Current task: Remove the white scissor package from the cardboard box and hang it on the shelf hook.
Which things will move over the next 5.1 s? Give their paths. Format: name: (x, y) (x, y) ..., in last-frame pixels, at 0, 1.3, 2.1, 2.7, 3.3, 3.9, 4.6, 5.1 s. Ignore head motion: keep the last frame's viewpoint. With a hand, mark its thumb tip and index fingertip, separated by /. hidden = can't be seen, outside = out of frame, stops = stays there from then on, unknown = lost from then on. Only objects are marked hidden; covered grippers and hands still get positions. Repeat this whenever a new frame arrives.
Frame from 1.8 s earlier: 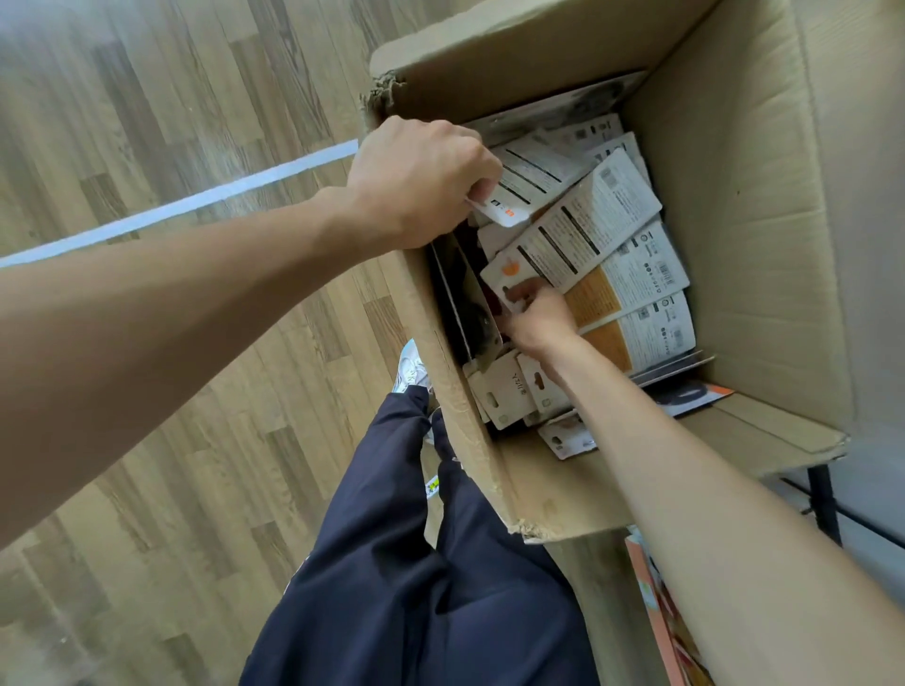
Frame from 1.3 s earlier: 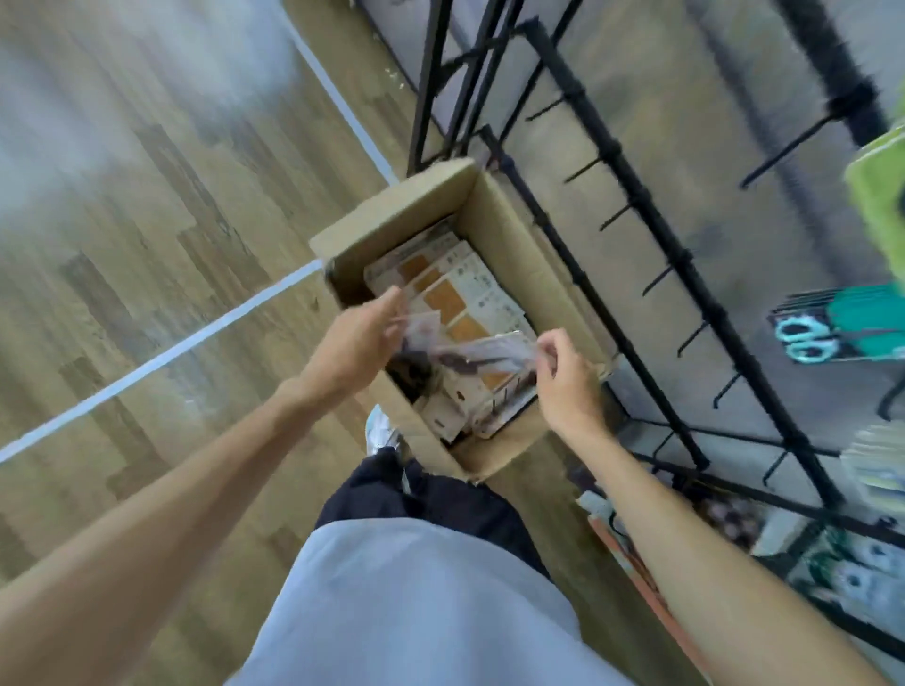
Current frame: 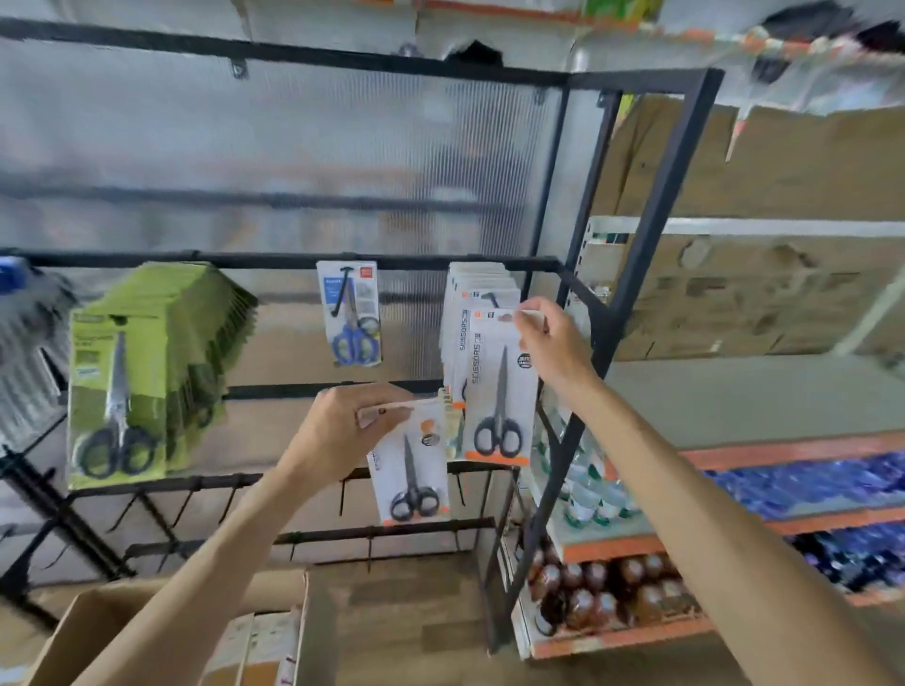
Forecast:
white scissor package with orange trim: (410, 464) (461, 394) (482, 355) (470, 352) stops
white scissor package with orange trim: (501, 386) (503, 314) hidden hidden hidden hidden hidden hidden
left hand: (405, 411)/(418, 413) (475, 340)/(480, 324) (454, 376)/(470, 340) (356, 568)/(363, 514) outside outside outside outside
right hand: (516, 310)/(512, 314) (506, 337)/(502, 332) (509, 290)/(511, 295) (448, 510)/(455, 450) outside/(260, 611) outside outside outside

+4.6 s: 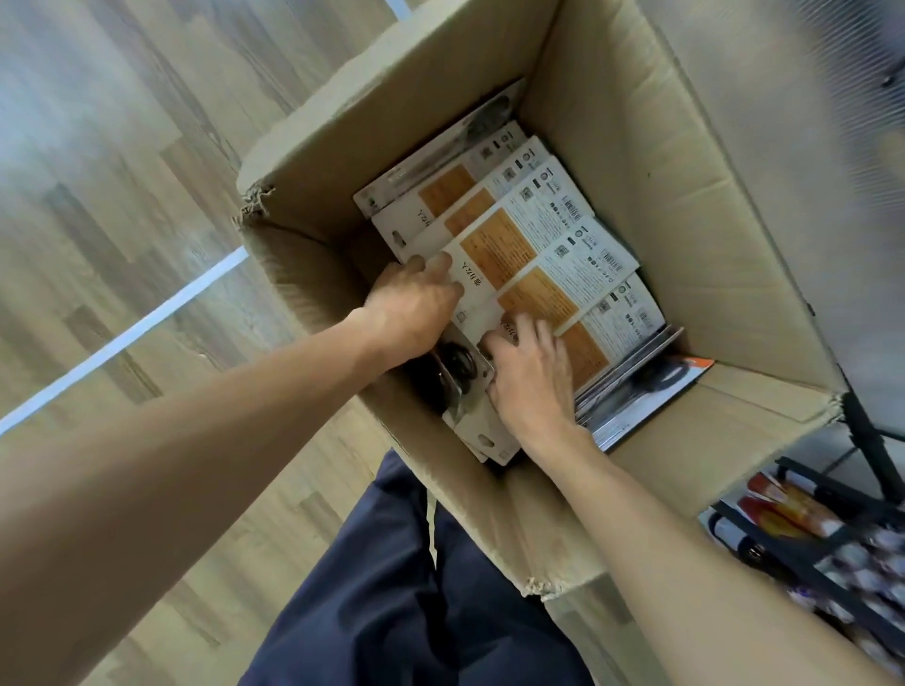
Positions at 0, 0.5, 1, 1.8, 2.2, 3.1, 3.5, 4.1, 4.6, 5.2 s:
white scissor package: (559, 283) (545, 282) (554, 286) (709, 432) hidden hidden hidden hidden hidden hidden
white scissor package: (516, 233) (516, 233) (493, 247) (444, 299) (867, 365) hidden hidden hidden hidden hidden
left hand: (428, 311)/(447, 288) (423, 307)/(432, 279) (406, 331)/(424, 294) (443, 269)/(468, 264) unknown
right hand: (509, 382)/(492, 342) (504, 390)/(497, 356) (492, 392)/(486, 363) outside unknown

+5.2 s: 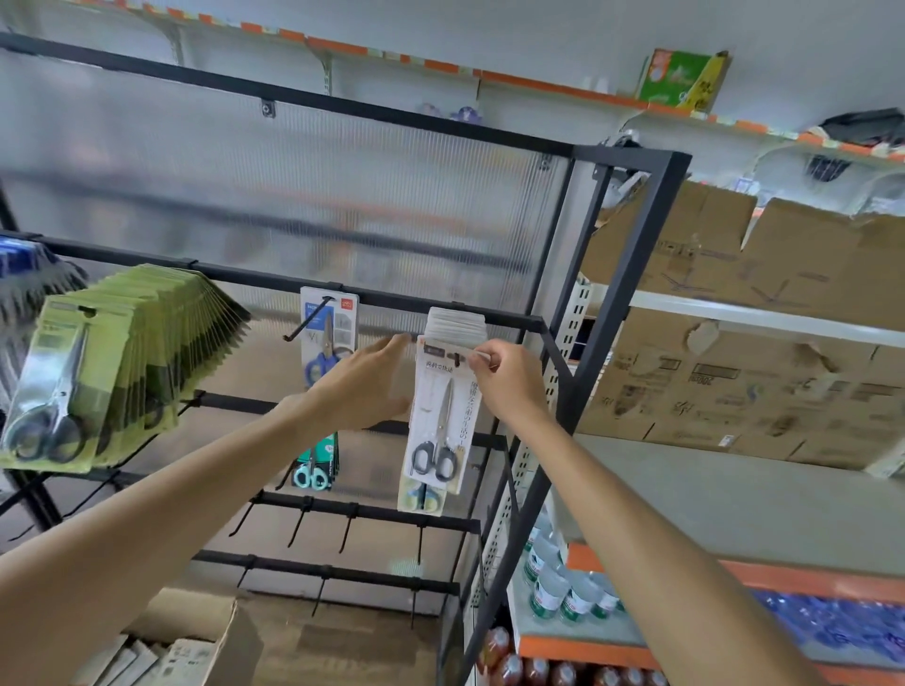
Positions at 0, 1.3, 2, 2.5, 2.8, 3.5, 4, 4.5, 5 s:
white scissor package: (444, 413) (445, 387) stops
white scissor package: hidden hidden hidden outside outside outside outside (117, 678) (93, 640)
left hand: (413, 401)/(412, 331) (352, 467)/(370, 389) outside outside outside outside outside outside outside
right hand: (471, 353)/(471, 356) (417, 445)/(429, 411) (104, 668)/(120, 619) outside outside outside outside (114, 666)/(117, 669) (128, 605)/(131, 609)

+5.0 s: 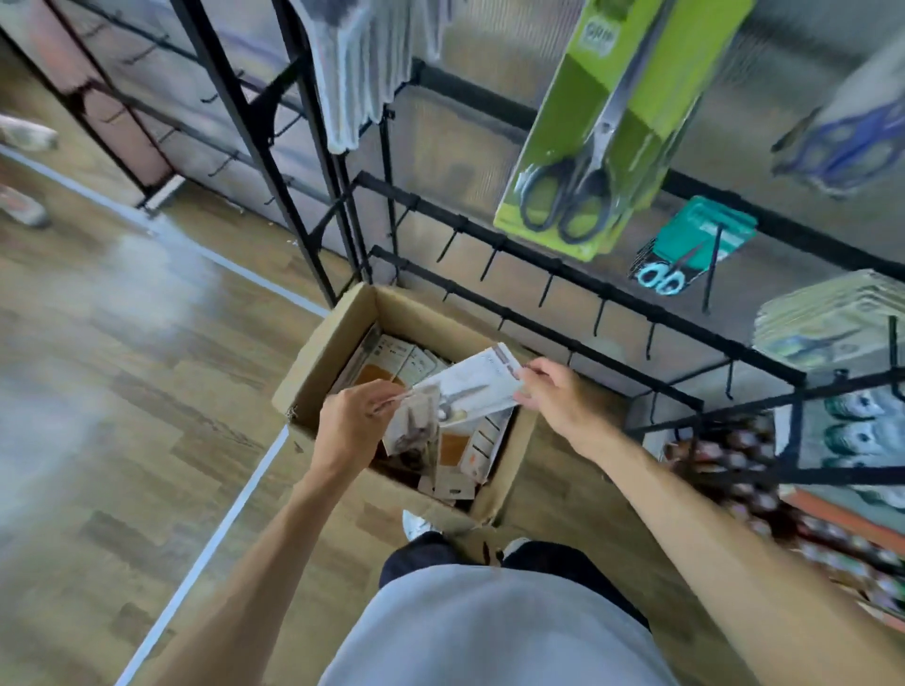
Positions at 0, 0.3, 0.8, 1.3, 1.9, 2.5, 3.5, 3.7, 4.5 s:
white scissor package: (410, 420) (434, 414) (608, 377) outside outside outside outside outside outside
white scissor package: (474, 385) (506, 408) (732, 410) outside outside outside hidden hidden hidden
left hand: (398, 402)/(404, 390) (429, 400)/(439, 388) (647, 349)/(669, 346) outside outside outside outside outside (541, 424)/(552, 362)
right hand: (518, 376)/(518, 379) (527, 375)/(532, 384) (819, 374)/(801, 377) outside outside outside outside outside (663, 381)/(663, 340)

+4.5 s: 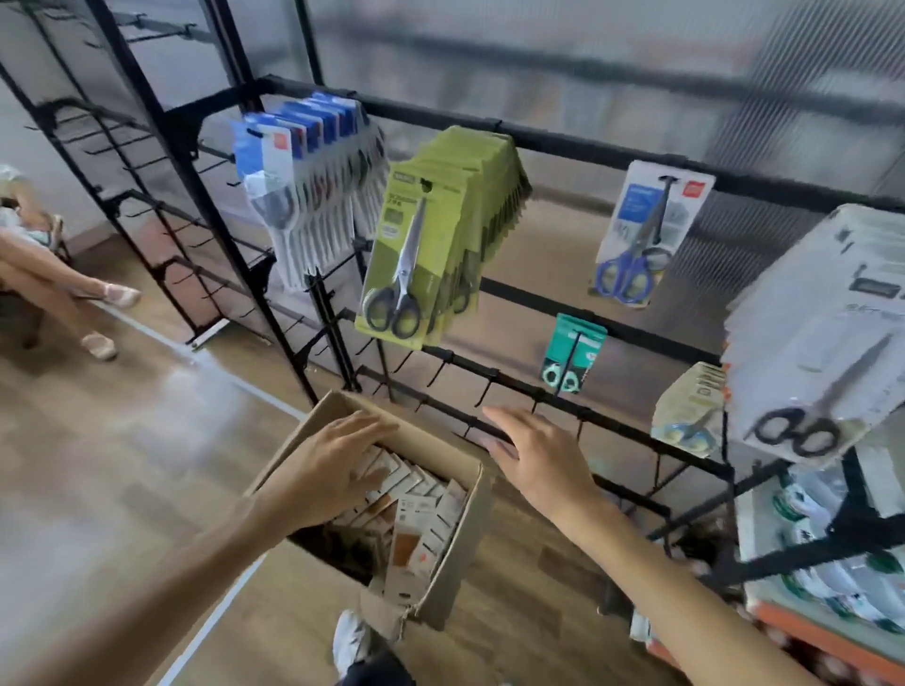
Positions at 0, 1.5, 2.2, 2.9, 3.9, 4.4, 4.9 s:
small cream scissor package: hidden (329, 513) (356, 488) (350, 488) (393, 454) (613, 496) (712, 507)
small cream scissor package: hidden hidden (359, 536) (359, 532) (366, 463) (518, 483) (604, 493)
left hand: (387, 470)/(399, 424) (317, 523)/(327, 507) (351, 541)/(345, 540) (354, 515)/(355, 532) (385, 494)/(367, 446) (536, 510)/(506, 452) (627, 525)/(590, 448)
right hand: (485, 438)/(486, 408) (372, 555)/(377, 555) (409, 525)/(412, 522) (385, 507)/(389, 496) (458, 498)/(463, 498) (647, 511)/(652, 515) (722, 510)/(723, 516)

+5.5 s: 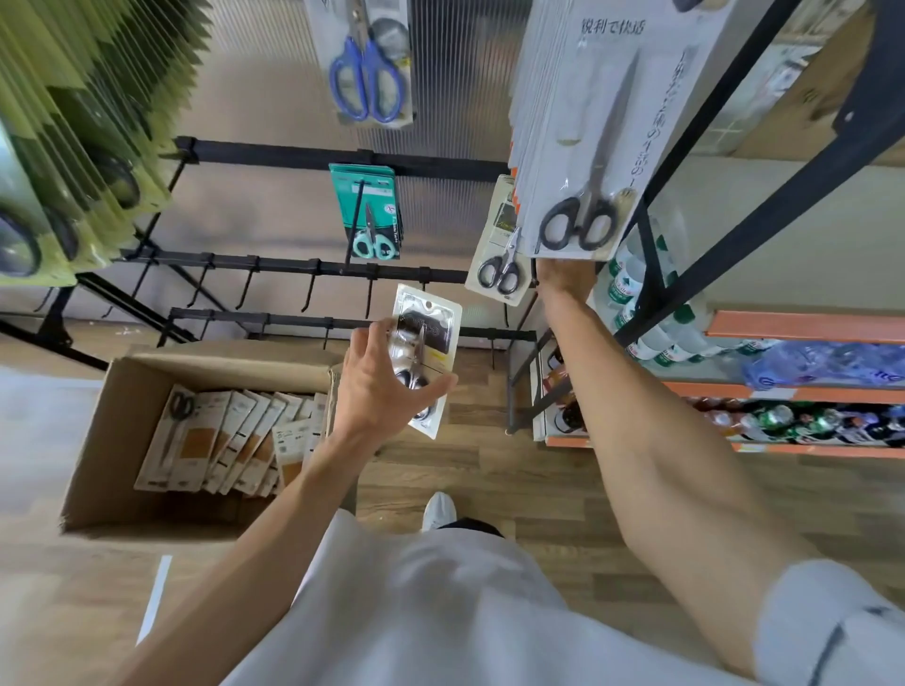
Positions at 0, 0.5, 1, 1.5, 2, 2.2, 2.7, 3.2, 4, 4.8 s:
small cream scissor package: (502, 243) (503, 231) (508, 221) (508, 221) (508, 221) hidden hidden hidden hidden hidden
small cream scissor package: (423, 358) (418, 362) (415, 384) (520, 351) (517, 292) (506, 242) (508, 238) (508, 238) hidden hidden
left hand: (453, 380)/(395, 319) (448, 383)/(391, 329) (445, 409)/(392, 355) (464, 416)/(426, 349) (461, 400)/(435, 339) (459, 391)/(431, 329) (392, 434)/(372, 383) (231, 540)/(209, 488) (181, 502)/(183, 481) (174, 486)/(188, 479)
right hand: (550, 253)/(542, 256) (542, 252)/(551, 255) (448, 363)/(457, 358) (551, 317)/(555, 315) (554, 264)/(558, 267) (598, 233)/(591, 238) (440, 399)/(456, 386) (283, 477)/(301, 448) (230, 496)/(242, 477) (222, 491)/(217, 477)

